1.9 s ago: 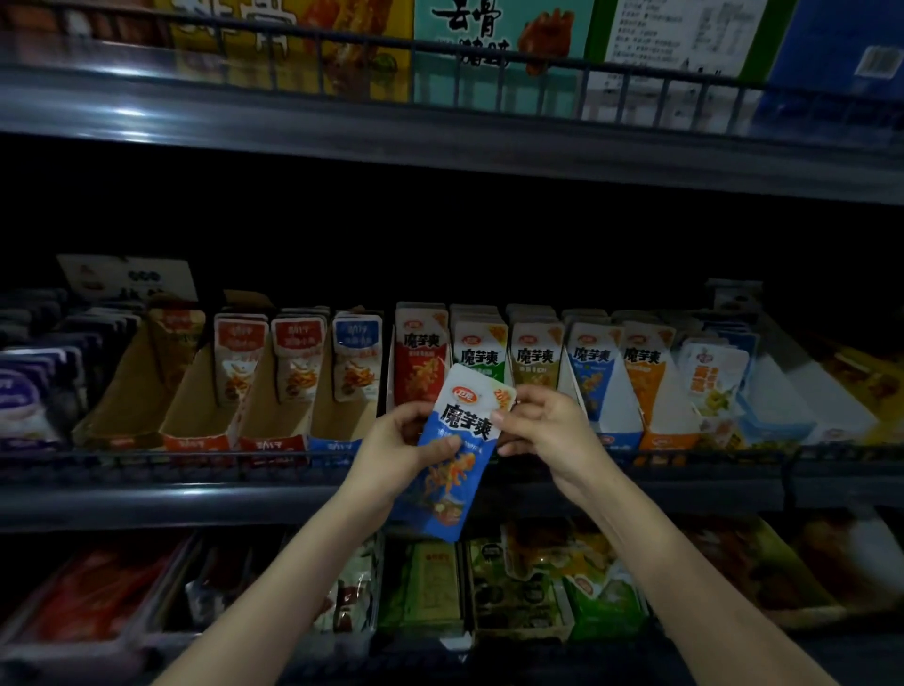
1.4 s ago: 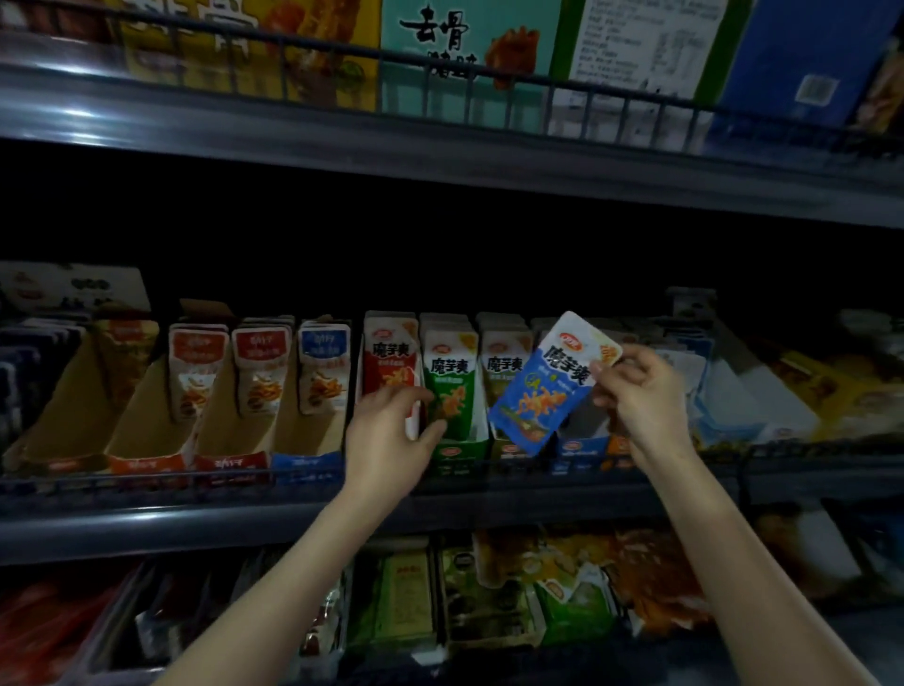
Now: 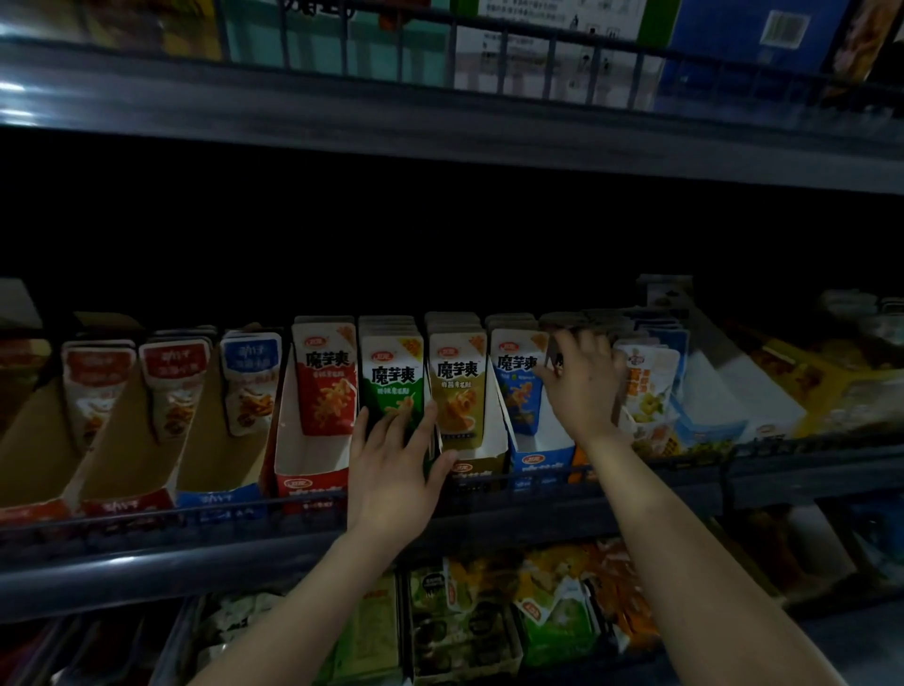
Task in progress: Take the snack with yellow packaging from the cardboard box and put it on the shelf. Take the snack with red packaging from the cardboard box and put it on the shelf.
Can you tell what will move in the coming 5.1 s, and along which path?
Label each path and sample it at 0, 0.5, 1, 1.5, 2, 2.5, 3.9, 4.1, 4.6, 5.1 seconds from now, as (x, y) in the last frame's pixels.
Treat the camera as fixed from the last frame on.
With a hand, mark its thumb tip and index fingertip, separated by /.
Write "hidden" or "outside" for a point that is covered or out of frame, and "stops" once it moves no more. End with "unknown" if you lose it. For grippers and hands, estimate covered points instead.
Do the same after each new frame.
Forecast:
left hand: (449, 447)/(425, 419) (454, 442)/(426, 409) (387, 488)/(382, 459) outside outside outside outside outside outside outside
right hand: (537, 367)/(556, 344) (543, 375)/(565, 339) (532, 430)/(547, 405) outside outside outside outside outside outside outside

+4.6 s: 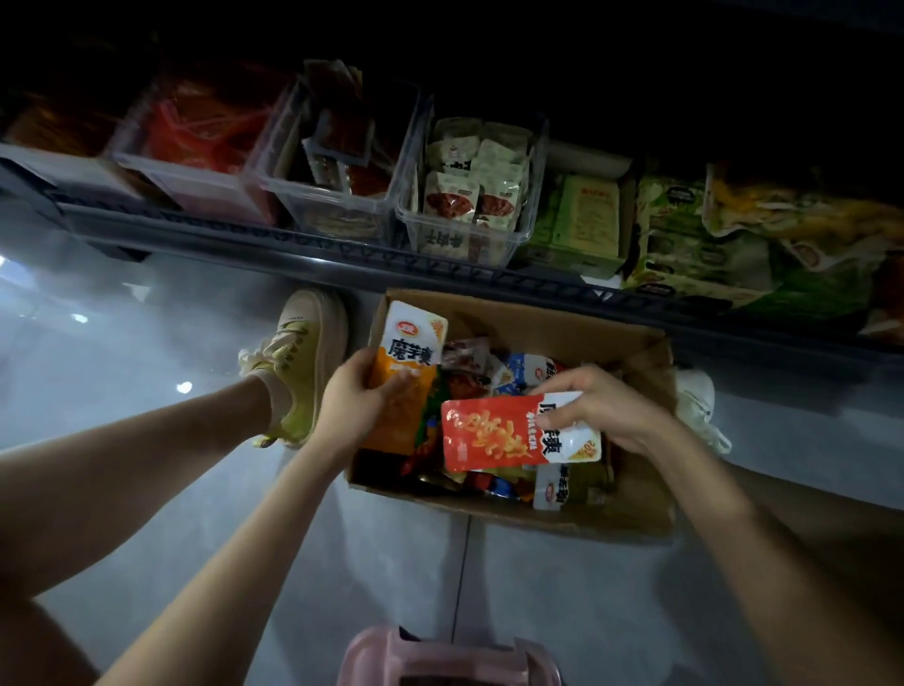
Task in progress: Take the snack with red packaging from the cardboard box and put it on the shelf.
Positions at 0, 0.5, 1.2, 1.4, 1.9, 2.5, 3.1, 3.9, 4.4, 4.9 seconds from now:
orange-yellow konjac snack packet: (404, 378) (406, 388) (392, 369) (397, 373) (415, 374) (484, 333) outside outside outside outside
red konjac snack packet: (520, 430) (455, 385) (438, 360) (441, 364) (465, 363) (600, 324) hidden outside outside outside
red konjac snack packet: hidden (578, 436) (548, 434) (547, 431) (541, 375) (618, 343) hidden outside outside outside
left hand: (407, 367)/(398, 352) (423, 380)/(408, 368) (408, 361)/(391, 348) (413, 364)/(393, 352) (432, 366)/(415, 356) (493, 326)/(485, 303) outside outside outside outside
right hand: (530, 426)/(519, 405) (568, 393)/(571, 384) (545, 421)/(555, 392) (530, 433)/(543, 417) (542, 356)/(541, 357) (617, 317)/(619, 306) outside outside outside outside

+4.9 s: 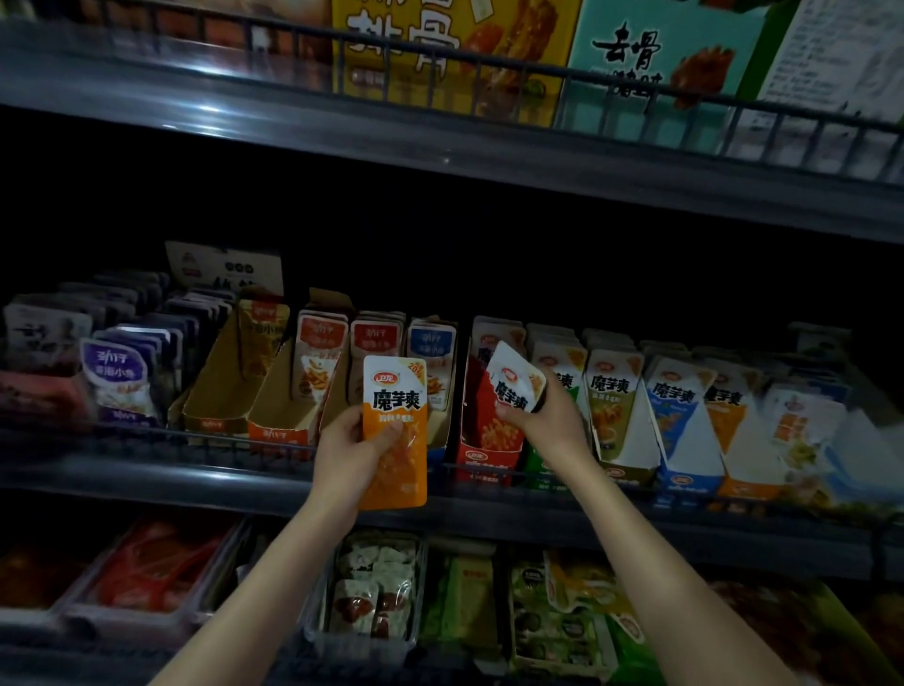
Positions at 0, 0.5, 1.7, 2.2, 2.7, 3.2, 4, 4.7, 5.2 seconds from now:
orange-yellow konjac snack packet: (394, 431) (393, 431) (394, 408) (439, 435) (682, 427) (817, 425) (733, 422) (725, 417) (725, 415)
red konjac snack packet: (510, 397) (498, 394) (491, 377) stops
left hand: (398, 415)/(392, 405) (396, 417)/(391, 405) (399, 392)/(393, 381) (450, 423)/(444, 406) (496, 436)/(483, 412) (647, 472)/(635, 445) (660, 462)/(651, 440) (643, 472)/(633, 452) (513, 580)/(524, 558)
right hand: (494, 406)/(514, 370) (507, 376)/(504, 348) (520, 377)/(509, 333) (483, 396)/(501, 346) (713, 417)/(736, 394) (845, 418)/(867, 404) (744, 396)/(746, 381) (733, 412)/(761, 390) (673, 560)/(671, 545)

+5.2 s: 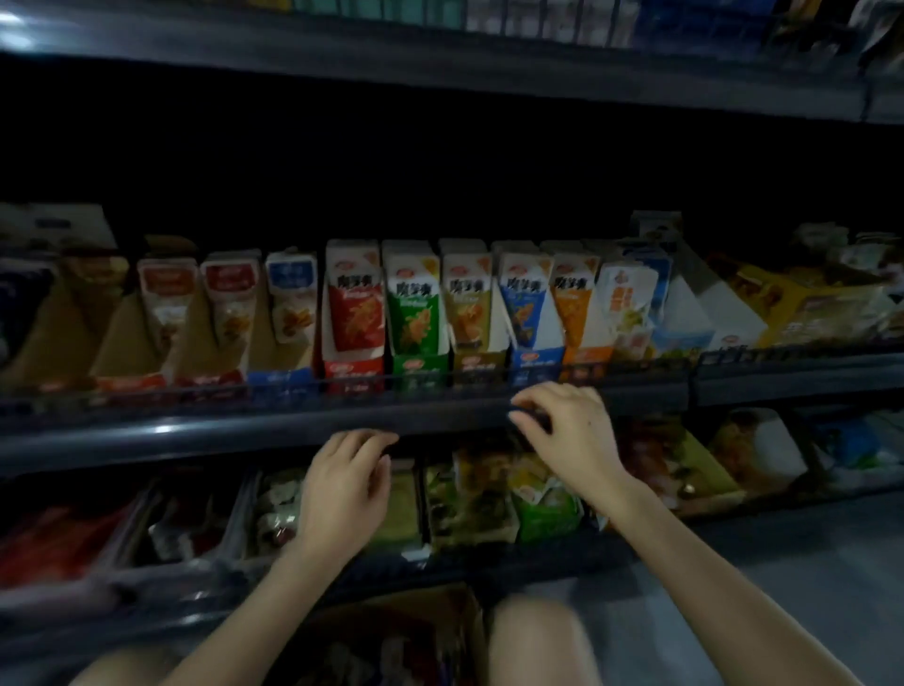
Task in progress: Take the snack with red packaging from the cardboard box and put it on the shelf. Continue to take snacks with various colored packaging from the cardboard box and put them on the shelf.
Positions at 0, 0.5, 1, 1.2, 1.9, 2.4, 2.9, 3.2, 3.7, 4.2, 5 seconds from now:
gold konjac snack packet: hidden outside outside outside outside outside outside outside outside outside (269, 607)
blue konjac snack packet: hidden outside hidden hidden hidden outside outside outside outside outside (356, 646)
blue konjac snack packet: hidden hidden hidden hidden hidden outside outside outside outside outside (307, 618)
left hand: (383, 460)/(391, 440) outside outside outside outside outside outside outside outside outside (297, 615)/(274, 559)
right hand: (509, 412)/(510, 402) (384, 677)/(384, 665) outside outside outside outside outside outside outside outside (344, 629)/(345, 614)

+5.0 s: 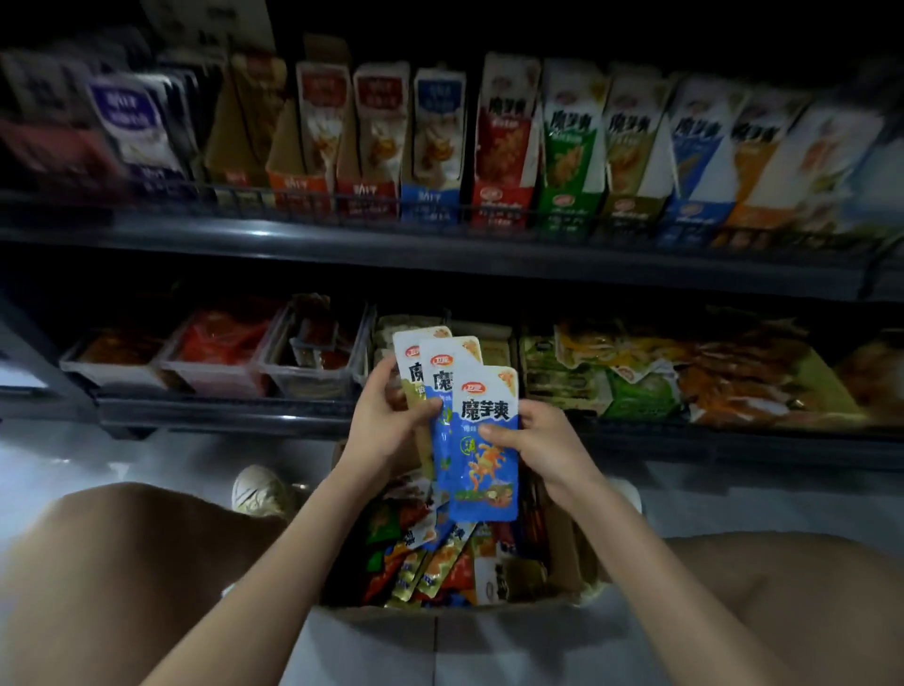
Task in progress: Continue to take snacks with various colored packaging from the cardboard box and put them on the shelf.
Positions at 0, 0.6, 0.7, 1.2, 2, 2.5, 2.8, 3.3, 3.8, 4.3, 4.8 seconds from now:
gold konjac snack packet: (420, 393) (500, 292) (515, 277) (599, 212) (575, 160) (564, 179) (567, 181) (562, 191) (561, 190) stops
blue konjac snack packet: (484, 443) (543, 332) (551, 323) (616, 277) (716, 138) (732, 138) (731, 132) (711, 172) (704, 162) (690, 164) (679, 162)
blue konjac snack packet: (452, 406) (524, 315) (534, 304) (611, 261) (714, 131) hidden hidden hidden (701, 150) hidden hidden
left hand: (438, 407)/(419, 362) (524, 302)/(501, 246) (546, 290)/(520, 232) (612, 244)/(600, 174) (576, 154)/(558, 110) (564, 175)/(550, 133) (566, 179)/(554, 135) (564, 186)/(549, 145) (562, 186)/(548, 144) (566, 176)/(550, 138) (565, 177)/(549, 136)
right hand: (478, 425)/(479, 415) (549, 282)/(546, 296) (563, 272)/(561, 288) (657, 233)/(656, 221) (744, 101)/(743, 99) (761, 109)/(764, 115) (766, 97)/(771, 101) (730, 155)/(747, 130) (745, 106)/(739, 103) (713, 137)/(721, 108) (697, 162)/(711, 118)

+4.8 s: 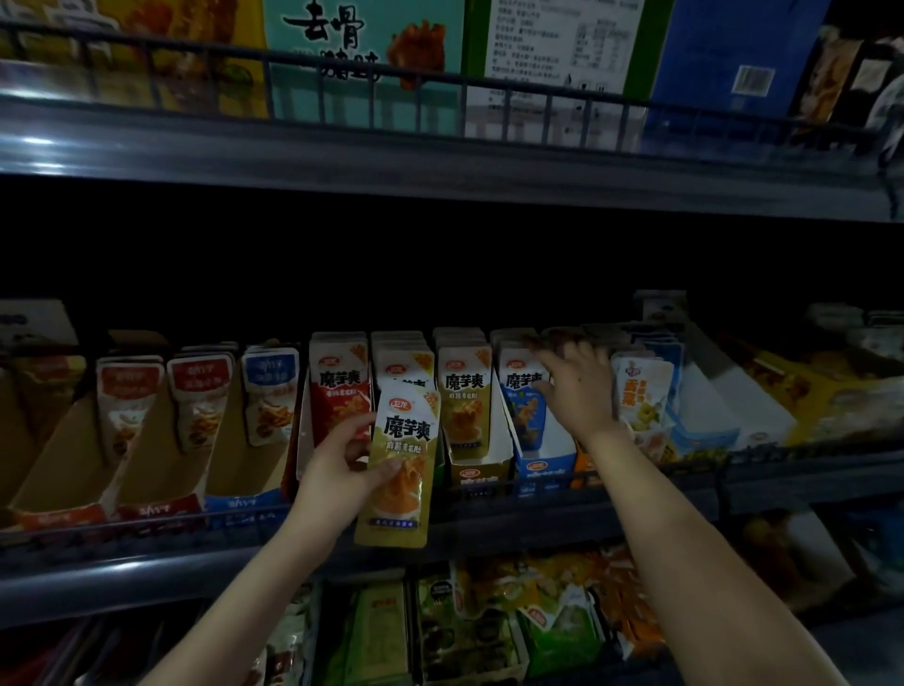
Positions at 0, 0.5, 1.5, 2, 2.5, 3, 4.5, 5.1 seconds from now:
gold konjac snack packet: (400, 463) (426, 501) (473, 402) (468, 399) (471, 404) (471, 404) hidden hidden
left hand: (398, 458)/(378, 411) (430, 497)/(421, 444) (322, 462)/(296, 443) (323, 458)/(301, 444) (270, 497)/(259, 482) outside outside outside
right hand: (539, 398)/(539, 361) (447, 458)/(458, 395) (485, 384)/(485, 359) (477, 402)/(485, 361) (476, 446)/(489, 403) outside outside outside

